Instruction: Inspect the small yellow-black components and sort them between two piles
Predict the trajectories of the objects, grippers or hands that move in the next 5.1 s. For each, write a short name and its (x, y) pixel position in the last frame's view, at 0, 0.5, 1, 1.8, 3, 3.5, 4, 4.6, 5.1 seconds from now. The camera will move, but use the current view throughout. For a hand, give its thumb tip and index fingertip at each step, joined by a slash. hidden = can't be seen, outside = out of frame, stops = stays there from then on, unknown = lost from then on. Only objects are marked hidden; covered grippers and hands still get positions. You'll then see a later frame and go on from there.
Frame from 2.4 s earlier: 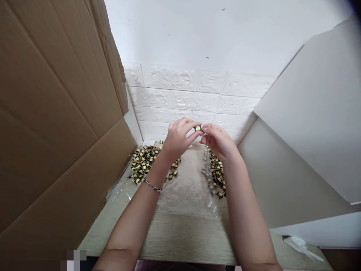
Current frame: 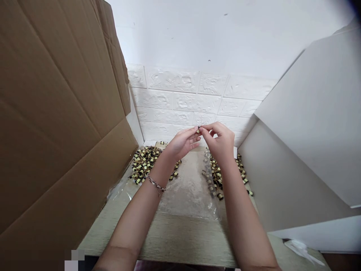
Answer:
left hand: (198, 127)/(202, 129) (198, 130)/(202, 130) (200, 130)/(202, 132) (197, 128)/(200, 130) (196, 128)/(203, 131) (197, 129)/(203, 131) (196, 126)/(200, 132) (199, 128)/(200, 127) (197, 131)/(196, 126)

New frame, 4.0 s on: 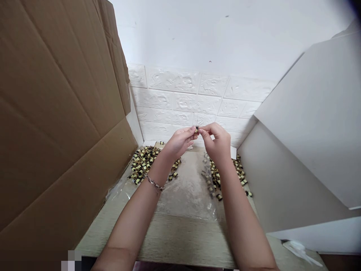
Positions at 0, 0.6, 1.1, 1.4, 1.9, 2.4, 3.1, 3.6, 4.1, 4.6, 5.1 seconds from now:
small yellow-black component with thin wire leads: (197, 130) (197, 128) (195, 129) (197, 134) (198, 137) (200, 135) (200, 135) (196, 135) (198, 136) (197, 132) (201, 137)
left hand: (196, 126)/(200, 132) (199, 128)/(200, 127) (197, 132)/(196, 127) (198, 135)/(196, 134) (200, 142)/(196, 140) (202, 138)/(203, 139) (198, 132)/(201, 135) (195, 131)/(197, 136) (199, 133)/(200, 138) (200, 135)/(198, 131) (203, 140)/(199, 138)
right hand: (201, 130)/(199, 133) (202, 129)/(201, 132) (200, 129)/(200, 133) (199, 134)/(199, 138) (199, 135)/(199, 138) (203, 132)/(203, 136) (204, 130)/(203, 135) (200, 133)/(197, 135) (202, 133)/(198, 137) (204, 133)/(201, 137) (204, 136)/(203, 140)

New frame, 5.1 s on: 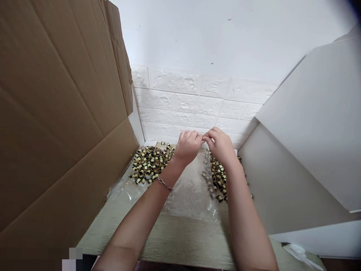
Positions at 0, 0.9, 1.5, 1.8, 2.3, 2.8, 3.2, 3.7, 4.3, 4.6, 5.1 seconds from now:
small yellow-black component with thin wire leads: (202, 139) (208, 136) (205, 136) (204, 134) (204, 133) (184, 118) (191, 125) (202, 133) (205, 133) (204, 131) (205, 129)
left hand: (204, 141)/(200, 139) (207, 133)/(210, 137) (203, 131)/(207, 135) (203, 130)/(206, 135) (203, 127)/(206, 134) (184, 118)/(187, 118) (195, 128)/(196, 122) (206, 136)/(206, 129) (208, 138)/(209, 130) (208, 135)/(208, 128) (209, 133)/(208, 126)
right hand: (205, 137)/(204, 141) (211, 130)/(212, 135) (207, 130)/(207, 135) (207, 131)/(206, 136) (208, 130)/(206, 134) (210, 127)/(208, 132) (215, 124)/(208, 131) (212, 125)/(211, 136) (213, 125)/(214, 139) (214, 125)/(210, 137) (212, 129)/(207, 128)

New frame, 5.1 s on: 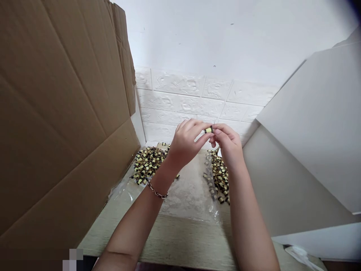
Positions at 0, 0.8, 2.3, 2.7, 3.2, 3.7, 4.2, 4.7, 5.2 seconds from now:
small yellow-black component with thin wire leads: (209, 130) (206, 128) (205, 127) (207, 127) (207, 127) (204, 132) (199, 129) (206, 136) (205, 134)
left hand: (212, 134)/(212, 126) (211, 132)/(209, 124) (211, 132)/(208, 123) (212, 131)/(209, 123) (208, 127)/(210, 130) (203, 128)/(205, 133) (203, 131)/(202, 127) (208, 140)/(207, 137) (207, 134)/(208, 139)
right hand: (215, 130)/(210, 129) (218, 131)/(215, 132) (217, 133)/(215, 134) (216, 131)/(215, 130) (214, 130)/(212, 130) (210, 133)/(207, 133) (210, 132)/(207, 135) (209, 135)/(206, 137) (212, 132)/(209, 134)

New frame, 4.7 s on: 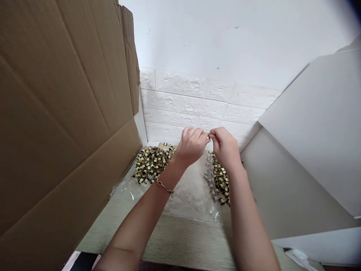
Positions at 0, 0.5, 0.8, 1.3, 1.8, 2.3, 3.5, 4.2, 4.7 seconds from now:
small yellow-black component with thin wire leads: (208, 137) (208, 135) (209, 136) (205, 134) (207, 135) (200, 125) (214, 137) (213, 136) (209, 133)
left hand: (210, 141)/(209, 138) (210, 135)/(210, 140) (209, 133)/(211, 139) (205, 131)/(207, 136) (209, 131)/(209, 137) (199, 125)/(203, 125) (218, 140)/(217, 135) (215, 138)/(216, 134) (212, 135)/(212, 132)
right hand: (211, 136)/(208, 138) (215, 133)/(212, 135) (217, 133)/(213, 135) (212, 134)/(208, 135) (212, 134)/(210, 137) (215, 132)/(212, 134) (225, 128)/(226, 144) (223, 126)/(221, 143) (217, 129)/(218, 143)

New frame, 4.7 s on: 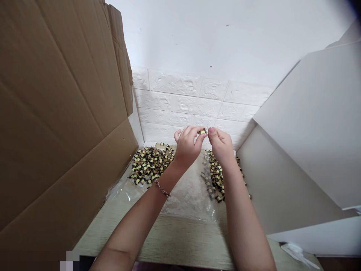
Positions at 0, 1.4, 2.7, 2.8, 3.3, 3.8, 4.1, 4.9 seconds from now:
small yellow-black component with thin wire leads: (203, 132) (186, 129) (197, 136) (197, 137) (196, 129) (198, 132) (197, 135) (202, 137)
left hand: (206, 133)/(205, 131) (189, 131)/(189, 129) (199, 132)/(200, 140) (200, 132)/(201, 140) (200, 131)/(199, 128) (200, 134)/(202, 131) (201, 137)/(203, 136) (203, 140)/(208, 140)
right hand: (210, 128)/(211, 142) (195, 137)/(199, 148) (202, 135)/(199, 134) (203, 135)/(199, 134) (203, 135)/(206, 136) (202, 135)/(200, 137) (200, 137)/(199, 140) (205, 133)/(202, 137)

